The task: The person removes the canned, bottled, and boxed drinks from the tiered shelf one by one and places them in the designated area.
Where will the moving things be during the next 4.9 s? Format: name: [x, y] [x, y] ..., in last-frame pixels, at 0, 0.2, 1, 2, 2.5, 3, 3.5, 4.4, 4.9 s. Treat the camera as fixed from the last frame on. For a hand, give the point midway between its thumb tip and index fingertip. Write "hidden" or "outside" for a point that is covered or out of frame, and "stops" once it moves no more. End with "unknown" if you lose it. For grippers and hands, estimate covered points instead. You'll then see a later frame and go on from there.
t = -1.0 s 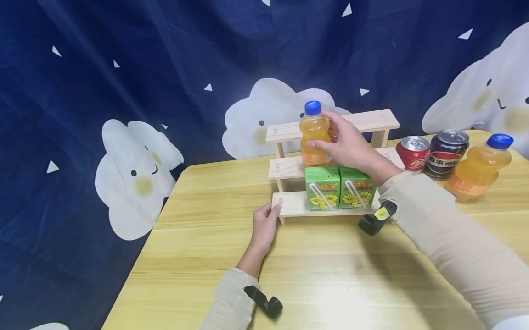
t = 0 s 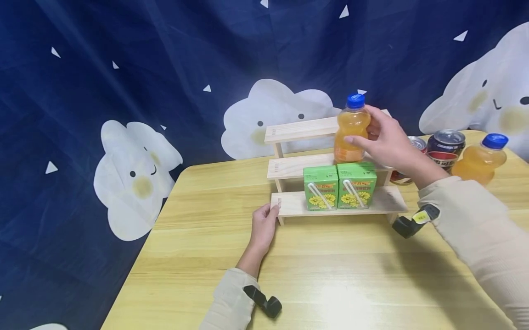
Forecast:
orange drink bottle with blue cap: [352, 132] [358, 131] [392, 132] [445, 149] [433, 168] stops
right hand: [348, 121] [354, 120] [386, 119] [442, 138] [434, 158] [434, 158] [435, 158] [454, 163] [409, 175]

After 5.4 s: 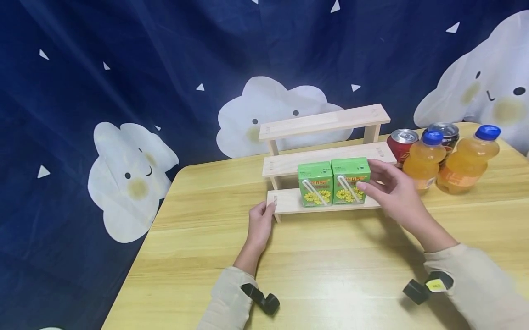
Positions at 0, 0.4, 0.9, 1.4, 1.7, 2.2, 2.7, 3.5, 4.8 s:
green drink carton with straw: [350, 182] [351, 182] [352, 182] [362, 182] [369, 183] [392, 184] [419, 182] [430, 191] [427, 194]
right hand: [363, 173] [355, 174] [356, 175] [368, 176] [375, 177] [399, 178] [429, 178] [442, 184] [442, 187]

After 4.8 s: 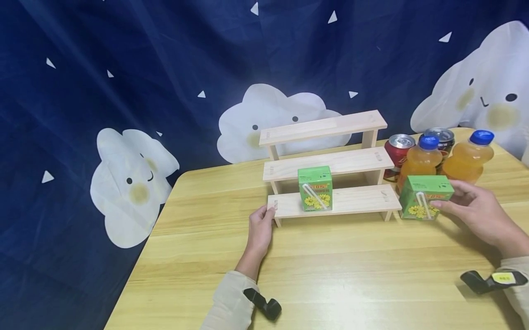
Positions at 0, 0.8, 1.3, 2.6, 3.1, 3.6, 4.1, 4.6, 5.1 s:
green drink carton with straw: [315, 189] [315, 189] [315, 189] [315, 189] [315, 189] [316, 188] [319, 189] [338, 193] [360, 196]
right hand: [440, 190] [444, 172] [429, 175] [349, 189] [330, 184] [322, 186] [326, 186] [344, 190] [367, 196]

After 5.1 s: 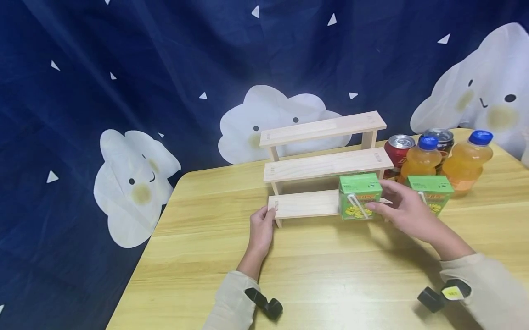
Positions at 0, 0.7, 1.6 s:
green drink carton with straw: [360, 196] [410, 218] hidden
right hand: [367, 196] [420, 214] unknown

